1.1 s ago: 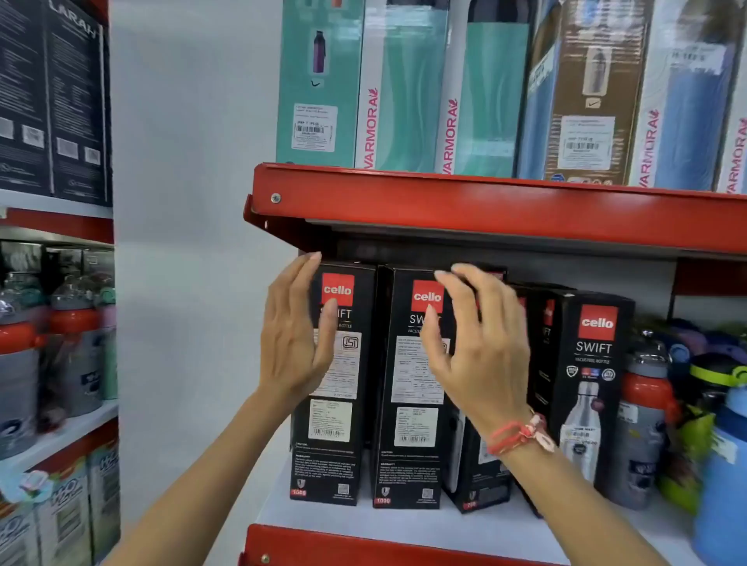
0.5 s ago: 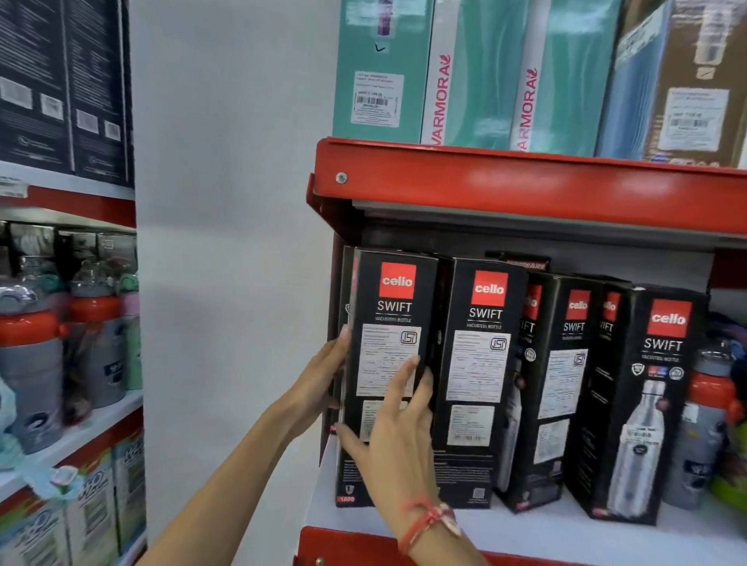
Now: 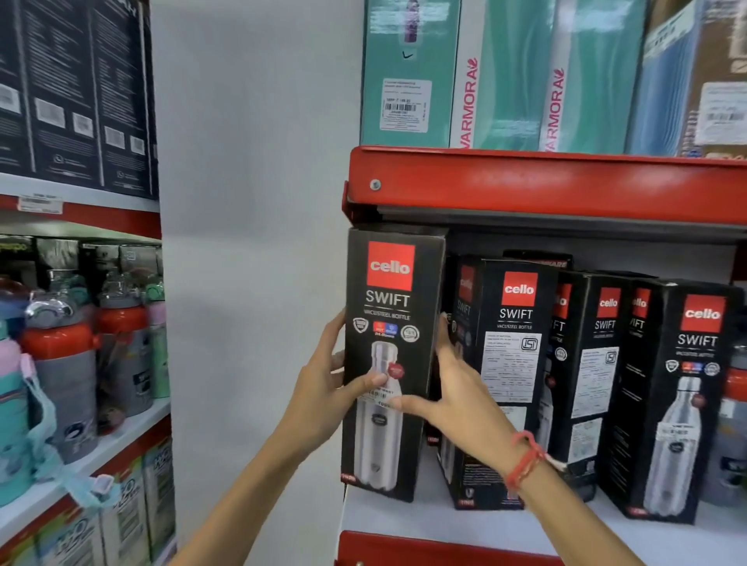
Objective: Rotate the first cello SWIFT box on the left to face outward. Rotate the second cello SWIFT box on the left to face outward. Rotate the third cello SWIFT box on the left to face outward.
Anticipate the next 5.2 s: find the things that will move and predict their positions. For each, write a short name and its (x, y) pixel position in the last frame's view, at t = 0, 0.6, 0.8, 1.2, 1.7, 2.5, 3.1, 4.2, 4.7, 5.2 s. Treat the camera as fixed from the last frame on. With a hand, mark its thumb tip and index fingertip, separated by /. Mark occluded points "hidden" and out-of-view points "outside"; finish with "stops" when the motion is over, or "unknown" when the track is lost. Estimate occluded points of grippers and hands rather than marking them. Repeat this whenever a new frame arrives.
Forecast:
tall black cello SWIFT box: (391, 362) (405, 380) stops
tall black cello SWIFT box: (500, 383) (500, 383) (502, 384) (519, 391) (532, 396) (501, 387) stops
left hand: (383, 374)/(357, 309) (400, 385)/(364, 319) (401, 363)/(360, 308) (465, 373)/(452, 325) (546, 406)/(499, 329) (503, 388)/(453, 323) (550, 376)/(544, 330) (585, 422)/(540, 355) (577, 401)/(547, 347) (375, 426)/(357, 389)
right hand: (384, 399)/(434, 302) (423, 375)/(443, 331) (472, 369)/(530, 328) (483, 391)/(566, 308) (566, 416)/(603, 295) (510, 381)/(540, 301) (561, 393)/(638, 332) (598, 396)/(618, 327) (626, 354)/(637, 298) (428, 448)/(444, 407)

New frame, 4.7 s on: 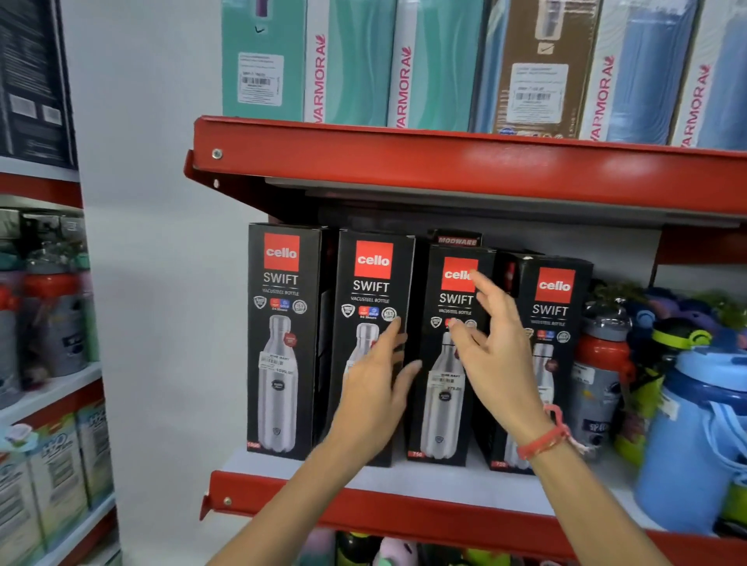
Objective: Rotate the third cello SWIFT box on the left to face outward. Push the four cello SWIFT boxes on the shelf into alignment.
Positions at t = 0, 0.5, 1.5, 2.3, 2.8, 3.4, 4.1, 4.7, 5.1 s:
tall black cello SWIFT box: (285, 342) (285, 342) (260, 346) (279, 351) stops
tall black cello SWIFT box: (369, 348) (369, 348) (369, 348) (369, 348) (355, 368) (412, 384) stops
shorter black cello SWIFT box: (451, 355) (451, 355) (451, 355) (451, 355) (451, 355) (451, 355) (452, 363) (454, 373) (456, 373)
left hand: (416, 359)/(400, 311) (228, 376)/(234, 348) (198, 415)/(219, 379) (335, 421)/(328, 400) (295, 452)/(316, 422) (422, 439)/(432, 420) (448, 433)/(412, 412) (446, 466)/(410, 432) (548, 470)/(521, 431)
right hand: (455, 317)/(469, 267) (283, 398)/(318, 367) (306, 405)/(327, 379) (392, 413)/(392, 405) (397, 443)/(384, 442) (495, 418)/(485, 404) (475, 438)/(476, 412) (484, 471)/(480, 432) (548, 446)/(544, 429)

